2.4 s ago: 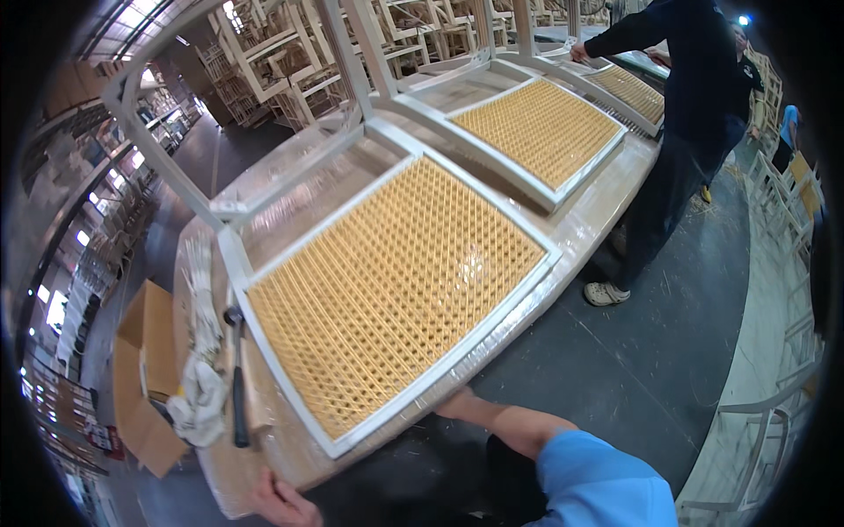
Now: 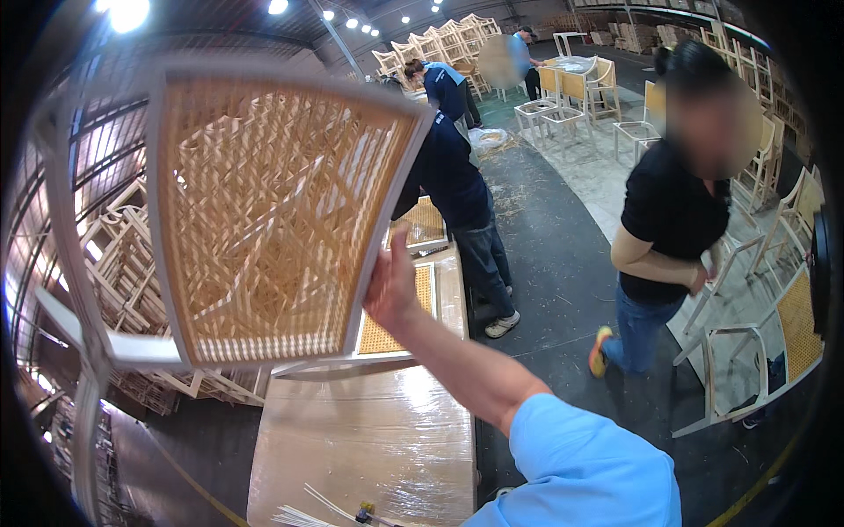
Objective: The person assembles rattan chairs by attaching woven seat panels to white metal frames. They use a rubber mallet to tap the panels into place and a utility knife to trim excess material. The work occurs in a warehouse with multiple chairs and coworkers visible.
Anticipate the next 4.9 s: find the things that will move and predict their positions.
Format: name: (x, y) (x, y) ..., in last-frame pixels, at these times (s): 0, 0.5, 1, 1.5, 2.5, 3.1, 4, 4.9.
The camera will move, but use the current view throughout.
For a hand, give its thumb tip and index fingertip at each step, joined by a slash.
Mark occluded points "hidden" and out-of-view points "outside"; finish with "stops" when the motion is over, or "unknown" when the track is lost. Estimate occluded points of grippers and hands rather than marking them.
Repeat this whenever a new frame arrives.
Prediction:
white chair with woven rattan back: (237, 296) (410, 14) (666, 73) (789, 188) (655, 277) (655, 285) stops
white chair with woven rattan back: (768, 345) (768, 345) (768, 345) (768, 345) (768, 345) (768, 345) (788, 335) (791, 323)
right hand: (410, 226)/(348, 231) outside unknown

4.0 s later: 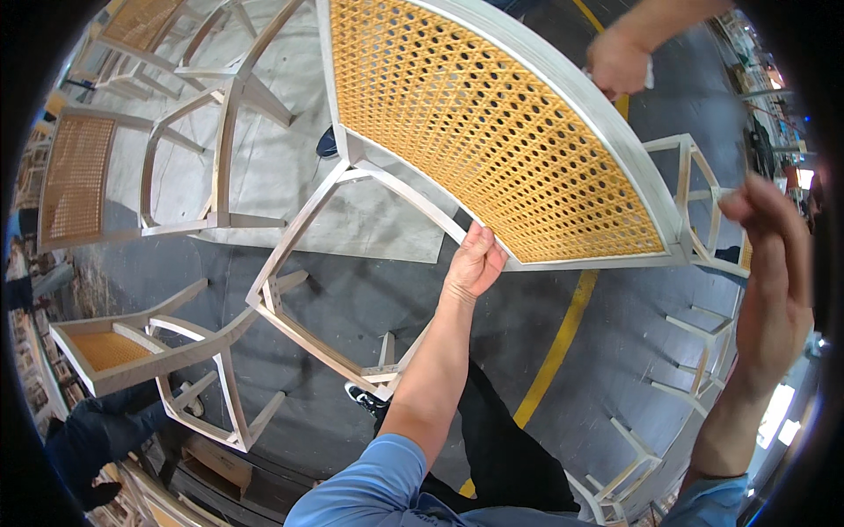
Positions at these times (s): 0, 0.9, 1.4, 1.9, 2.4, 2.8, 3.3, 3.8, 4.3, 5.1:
white chair with woven rattan back: (429, 184) (401, 218) (434, 372) outside outside outside outside outside outside outside
left hand: (490, 227)/(497, 199) (327, 341)/(310, 347) (373, 413)/(364, 415) outside unknown
right hand: (755, 234)/(742, 176) (607, 54)/(576, 92) (708, 52)/(642, 67) unknown

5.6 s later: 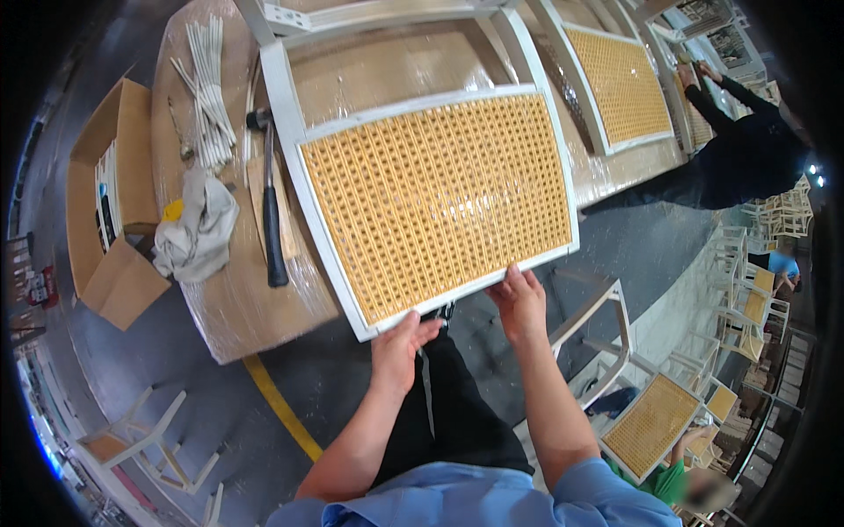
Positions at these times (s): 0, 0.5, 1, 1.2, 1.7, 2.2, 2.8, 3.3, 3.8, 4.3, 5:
white chair with woven rattan back: (411, 105) (419, 98) (411, 118) (408, 121) (423, 124) (413, 119) (396, 76) (396, 76) (390, 77) (388, 90) (393, 88)
black and yellow rubber mallet: (269, 191) (269, 191) (269, 191) (269, 191) (269, 191) (269, 191) (269, 191) (221, 163) (362, 162) (354, 156) (381, 144)
left hand: (413, 311)/(418, 301) (423, 348)/(427, 332) (312, 157)/(310, 119) (346, 145)/(349, 121) (366, 140)/(360, 142) (373, 138)/(367, 143) (281, 253)/(262, 252) (301, 278)/(275, 252) (299, 154)/(295, 141) (318, 140)/(318, 138) (319, 139)/(321, 138)
right hand: (513, 263)/(506, 260) (518, 273)/(512, 277) (532, 102)/(519, 87) (521, 98)/(502, 86) (512, 109)/(503, 103) (511, 115)/(503, 107) (396, 177)/(387, 173) (229, 215)/(241, 209) (385, 213)/(389, 196) (378, 208)/(387, 183) (382, 202)/(391, 163)

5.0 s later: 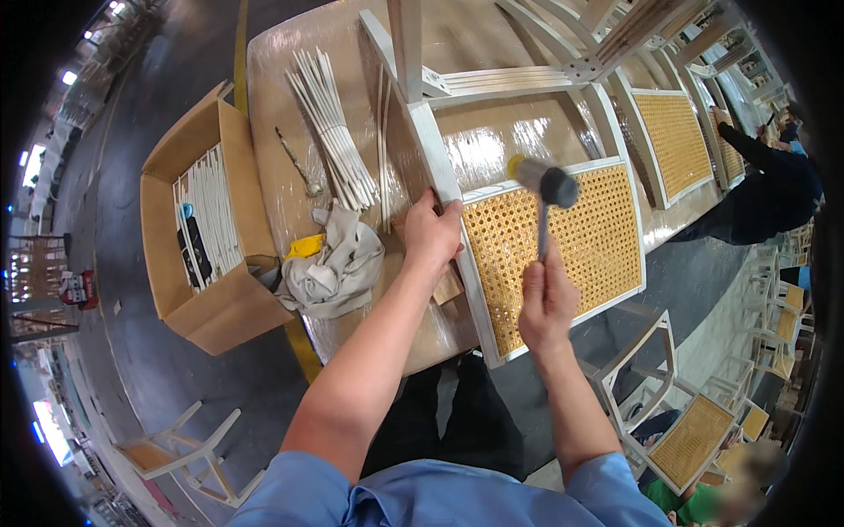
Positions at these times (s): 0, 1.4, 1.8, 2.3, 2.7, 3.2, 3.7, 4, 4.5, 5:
white chair with woven rattan back: (521, 165) (508, 163) (500, 165) (517, 158) (533, 175) (510, 160) (515, 163) (520, 157) (524, 143) (521, 161)
black and yellow rubber mallet: (543, 227) (586, 201) (571, 197) (585, 204) (627, 210) (640, 179) (646, 177) (647, 184) (610, 166) (636, 186)
left hand: (457, 201)/(451, 198) (491, 191)/(483, 179) (494, 207)/(486, 194) (501, 205)/(497, 194) (556, 190)/(543, 186) (538, 180)/(527, 175) (537, 183)/(524, 179) (535, 184)/(524, 182) (512, 168)/(506, 169) (552, 176)/(540, 178)
right hand: (522, 263)/(527, 232) (570, 246)/(577, 220) (553, 249)/(558, 221) (571, 249)/(579, 223) (604, 234)/(610, 214) (617, 214)/(624, 195) (630, 215)/(637, 196) (621, 223)/(627, 202) (595, 220)/(602, 193) (614, 219)/(619, 201)

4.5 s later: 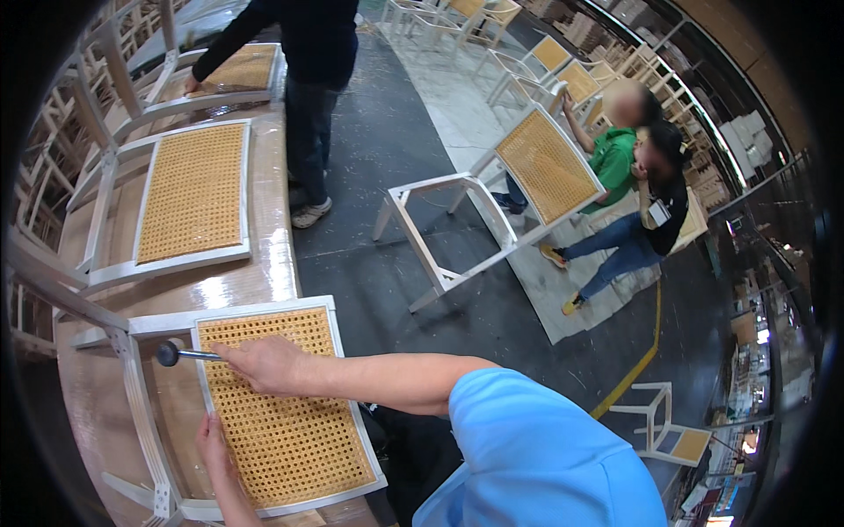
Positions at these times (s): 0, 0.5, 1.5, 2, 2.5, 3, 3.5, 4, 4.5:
white chair with woven rattan back: (191, 408) (216, 401) (224, 403) (222, 415) (219, 401) (218, 399) (209, 417) (207, 417) (206, 410)
black and yellow rubber mallet: (198, 354) (223, 335) (234, 366) (240, 381) (256, 401) (263, 422) (265, 445) (271, 465) (283, 486)
left hand: (215, 410)/(217, 403) (218, 383)/(223, 380) (225, 390)/(224, 377) (211, 466)/(196, 446) (218, 474)/(210, 458) (218, 472)/(198, 457) (205, 490)/(178, 477) (191, 502)/(179, 485) (188, 500)/(178, 484)
right hand: (254, 364)/(229, 342) (251, 351)/(235, 331) (263, 387)/(241, 368) (271, 393)/(254, 374) (282, 412)/(262, 393) (285, 434)/(260, 419) (293, 457)/(267, 444) (307, 474)/(281, 463) (315, 485)/(287, 476)

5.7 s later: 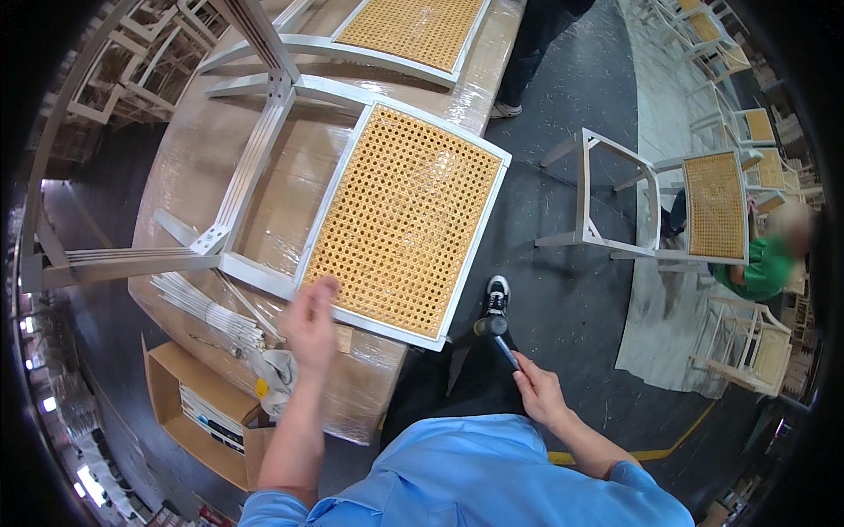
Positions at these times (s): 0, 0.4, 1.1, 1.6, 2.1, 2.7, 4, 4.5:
white chair with woven rattan back: (314, 191) (314, 191) (314, 191) (306, 201) (303, 214) (311, 192) (310, 189) (310, 179)
black and yellow rubber mallet: (505, 349) (571, 282) (564, 265) (532, 202) (530, 183) (536, 183) (489, 330) (480, 316)
left hand: (328, 291)/(334, 281) (485, 331)/(487, 326) (433, 312)/(428, 309) (467, 206)/(459, 209) (468, 206)/(463, 208) (471, 207)/(467, 206) (446, 324)/(447, 319) (442, 325)/(446, 322)
right hand: (515, 373)/(514, 351) (582, 309)/(576, 290) (584, 281)/(573, 266) (550, 230)/(541, 206) (541, 220)/(530, 195) (547, 211)/(535, 189) (489, 359)/(491, 335) (485, 342)/(489, 317)

